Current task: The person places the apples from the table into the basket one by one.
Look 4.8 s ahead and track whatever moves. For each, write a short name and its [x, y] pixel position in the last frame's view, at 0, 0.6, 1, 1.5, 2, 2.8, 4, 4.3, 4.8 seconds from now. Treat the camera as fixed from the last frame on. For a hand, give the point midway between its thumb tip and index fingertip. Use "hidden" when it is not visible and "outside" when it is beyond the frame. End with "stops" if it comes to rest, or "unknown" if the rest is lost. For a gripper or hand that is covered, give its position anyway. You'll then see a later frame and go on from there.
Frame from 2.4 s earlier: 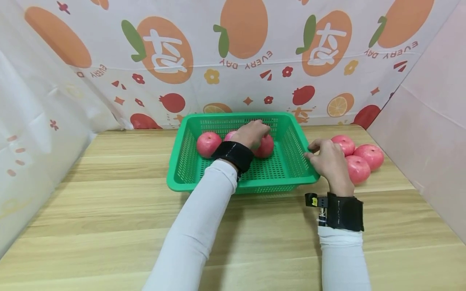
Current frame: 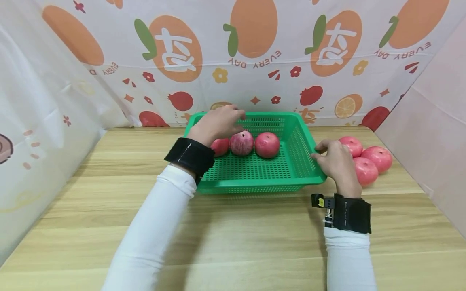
left hand: [231, 126] [207, 125] [191, 128] [178, 141] [175, 141] stops
right hand: [302, 152] [302, 152] [302, 153] [302, 153] [302, 154] [305, 150] [338, 145] [340, 147] [344, 148]

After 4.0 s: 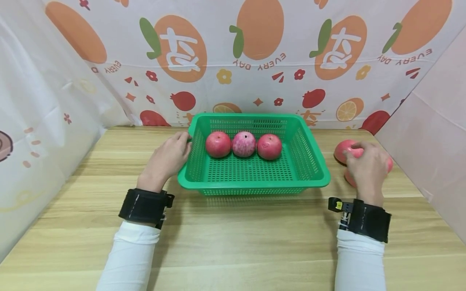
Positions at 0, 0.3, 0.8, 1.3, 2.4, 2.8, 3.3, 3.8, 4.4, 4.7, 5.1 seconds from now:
red apple: [357, 175] [357, 175] [357, 175] [357, 175] [357, 175] [355, 174] [353, 176] [348, 179] [349, 171] stops
right hand: [341, 148] [343, 150] [347, 152] [348, 154] [341, 164] [343, 165] [344, 168] [336, 172] [340, 162] [341, 160] [343, 157]

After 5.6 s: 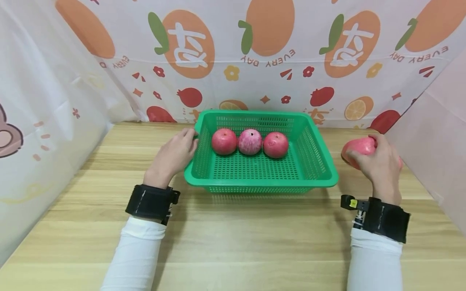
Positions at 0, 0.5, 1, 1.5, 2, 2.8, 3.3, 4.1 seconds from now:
red apple: [362, 152] [362, 145] [357, 142] [354, 136] [348, 135] [328, 128] [320, 129] [308, 127]
right hand: [350, 142] [347, 134] [344, 130] [342, 123] [333, 121] [311, 117] [304, 119] [291, 117]

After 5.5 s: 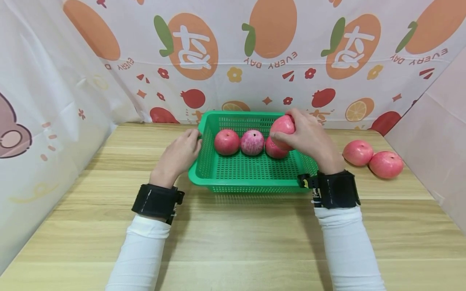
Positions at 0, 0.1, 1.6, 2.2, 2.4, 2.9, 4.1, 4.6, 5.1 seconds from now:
red apple: [285, 133] [283, 133] [265, 135] [255, 135] [252, 137] [247, 138] [240, 143] [238, 146] [235, 148]
right hand: [267, 125] [266, 125] [246, 131] [236, 132] [233, 133] [227, 135] [219, 142] [216, 144] [214, 148]

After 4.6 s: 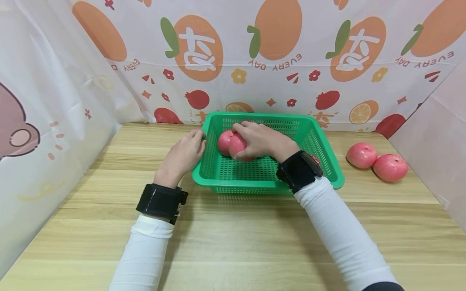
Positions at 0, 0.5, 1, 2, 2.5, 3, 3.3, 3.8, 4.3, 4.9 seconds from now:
red apple: [242, 147] [239, 149] [235, 153] [235, 166] [235, 168] [233, 170] stops
right hand: [220, 145] [218, 148] [213, 153] [212, 165] [211, 166] [212, 170] [213, 170] [217, 171] [214, 168] [223, 154]

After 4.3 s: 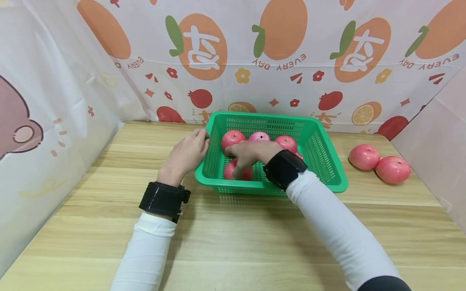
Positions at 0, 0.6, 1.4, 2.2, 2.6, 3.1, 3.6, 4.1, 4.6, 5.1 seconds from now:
right hand: [217, 167] [226, 153] [238, 152] [259, 141] [270, 141] [285, 139] [300, 135] [321, 133] [334, 133] [340, 136]

